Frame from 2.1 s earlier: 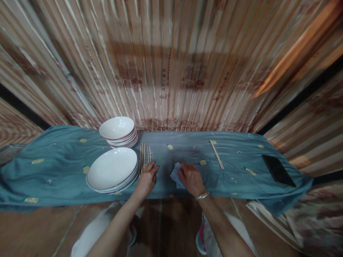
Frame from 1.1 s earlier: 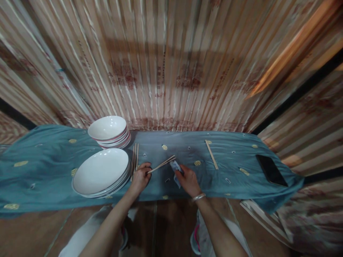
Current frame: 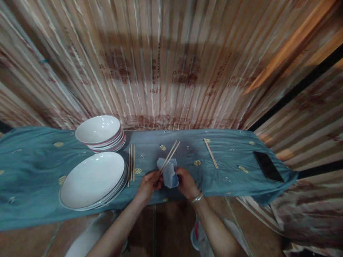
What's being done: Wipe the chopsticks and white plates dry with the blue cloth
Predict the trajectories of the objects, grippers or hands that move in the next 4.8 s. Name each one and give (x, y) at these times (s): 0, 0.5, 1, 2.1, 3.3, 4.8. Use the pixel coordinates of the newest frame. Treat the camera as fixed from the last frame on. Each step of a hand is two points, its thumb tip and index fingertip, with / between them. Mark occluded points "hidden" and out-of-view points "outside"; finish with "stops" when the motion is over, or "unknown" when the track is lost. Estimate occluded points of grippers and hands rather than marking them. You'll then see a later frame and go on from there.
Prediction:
blue cloth: (169, 173) (174, 169) (178, 166) (179, 166) (177, 167) (186, 160)
pair of wooden chopsticks: (168, 159) (178, 162) (177, 165) stops
left hand: (162, 173)/(163, 176) (169, 176)/(168, 182) (169, 178)/(169, 181) (170, 179)/(170, 182) (170, 177)/(170, 181) (168, 177)/(168, 184)
right hand: (173, 169)/(168, 172) (174, 166)/(168, 165) (178, 163)/(172, 162) (179, 164)/(177, 163) (176, 165)/(175, 166) (187, 159)/(187, 161)

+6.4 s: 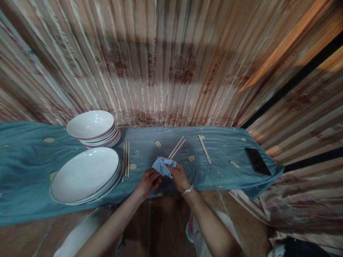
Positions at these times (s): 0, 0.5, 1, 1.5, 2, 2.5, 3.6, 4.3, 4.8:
blue cloth: (163, 166) (167, 164) (170, 162) (173, 159) (193, 152) hidden (155, 189) (152, 200) (154, 189)
pair of wooden chopsticks: (171, 155) (175, 162) (173, 159) (173, 158) (176, 163) (174, 162) (157, 175) (152, 175) (158, 182)
left hand: (162, 171)/(161, 178) (163, 171)/(162, 179) (163, 170)/(162, 178) (163, 169)/(163, 178) (166, 174)/(165, 179) (165, 174)/(165, 180) (158, 168)/(158, 168) (154, 167)/(154, 166) (159, 173)/(159, 173)

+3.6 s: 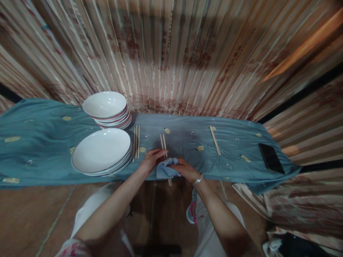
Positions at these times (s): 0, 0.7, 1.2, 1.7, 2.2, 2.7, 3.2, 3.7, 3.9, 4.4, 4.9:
blue cloth: (167, 168) (163, 179) (166, 169) (162, 178) (164, 174) (163, 174) (169, 186) (179, 156) (180, 151) stops
pair of wooden chopsticks: (166, 158) (161, 158) (166, 165) (158, 158) (163, 163) (161, 161) (156, 156) (162, 161) (163, 160) (165, 157) (166, 158)
left hand: (168, 152)/(167, 153) (164, 150)/(163, 150) (168, 156)/(168, 157) (162, 150)/(157, 154) (167, 154)/(161, 159) (165, 153)/(160, 157) (158, 147)/(155, 148) (165, 153)/(162, 154) (166, 153)/(163, 155) (167, 150)/(165, 152) (168, 151)/(166, 153)
right hand: (166, 167)/(167, 170) (162, 178)/(161, 179) (164, 168)/(165, 170) (161, 178)/(159, 178) (163, 173)/(163, 175) (162, 173)/(160, 174) (168, 184)/(171, 185) (182, 153)/(183, 151) (186, 148)/(187, 143) (168, 162)/(164, 162) (169, 161)/(165, 162)

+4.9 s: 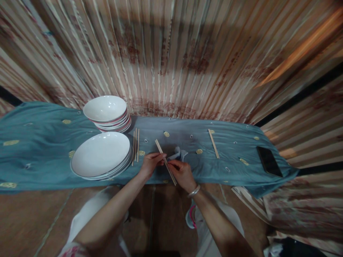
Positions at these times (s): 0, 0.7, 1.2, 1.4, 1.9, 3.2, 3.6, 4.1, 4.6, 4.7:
pair of wooden chopsticks: (166, 162) (171, 156) (199, 144) (210, 144) stops
pair of wooden chopsticks: (137, 145) (137, 145) (137, 145) (137, 145) (137, 145) (137, 145) (137, 145) (137, 142) (143, 142) (145, 142)
left hand: (167, 155)/(166, 156) (172, 155)/(171, 154) (178, 160)/(176, 157) (180, 163)/(177, 160) (178, 164)/(176, 161) (170, 162)/(171, 159) (155, 162)/(157, 153) (152, 160)/(154, 150) (150, 159)/(157, 151) (151, 160)/(160, 153)
right hand: (168, 165)/(164, 165) (174, 163)/(172, 162) (200, 153)/(198, 152) (210, 150)/(208, 150) (218, 146)/(217, 147) (201, 147)/(201, 146) (184, 157)/(184, 155) (184, 157)/(184, 155) (181, 159)/(183, 155) (181, 159)/(184, 155)

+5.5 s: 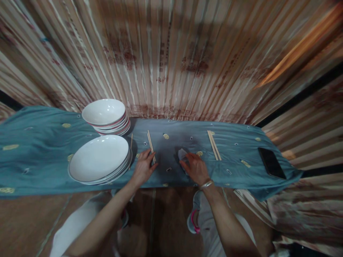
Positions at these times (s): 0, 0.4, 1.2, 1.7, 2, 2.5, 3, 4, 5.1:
blue cloth: (183, 157) (183, 156) (184, 157) (183, 154) (182, 153) (174, 155) (162, 155) (172, 155) (188, 146)
pair of wooden chopsticks: (151, 146) (158, 146) (158, 146) (167, 146) (169, 149) (167, 141) (170, 140) (173, 152) (179, 160)
left hand: (156, 162)/(157, 153) (157, 164)/(161, 157) (161, 159)/(160, 150) (156, 156)/(159, 153) (157, 156)/(160, 153) (161, 153)/(163, 157) (163, 158)/(162, 163) (169, 167)/(170, 173) (171, 175)/(172, 179)
right hand: (181, 161)/(183, 157) (182, 161)/(184, 158) (182, 160)/(184, 156) (189, 161)/(184, 159) (187, 160)/(184, 159) (174, 154)/(174, 160) (166, 156)/(164, 154) (172, 154)/(171, 155) (187, 144)/(188, 147)

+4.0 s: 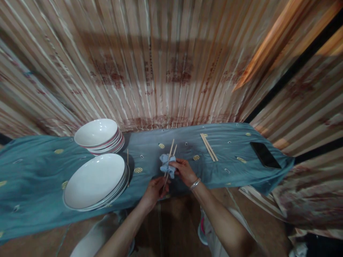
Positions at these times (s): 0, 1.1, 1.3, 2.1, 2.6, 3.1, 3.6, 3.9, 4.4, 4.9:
blue cloth: (168, 165) (182, 153) (181, 153) (172, 162) (185, 152) (171, 164) (171, 164) (180, 158) (181, 156) (169, 168)
pair of wooden chopsticks: (169, 161) (176, 168) (176, 168) (172, 164) (177, 167) (172, 162) (173, 163) (176, 166) (177, 166) (171, 160)
left hand: (168, 177)/(170, 183) (171, 185)/(173, 189) (171, 185)/(172, 189) (168, 180)/(170, 183) (171, 183)/(172, 187) (168, 178)/(170, 184) (167, 177)/(169, 184) (169, 180)/(170, 187) (170, 181)/(172, 187) (169, 177)/(169, 183)
right hand: (169, 163)/(169, 165) (181, 152)/(183, 154) (182, 151)/(184, 154) (172, 161)/(172, 163) (186, 150)/(187, 153) (170, 164)/(170, 166) (170, 163)/(170, 166) (179, 153)/(180, 157) (180, 152)/(180, 156) (167, 165)/(166, 169)

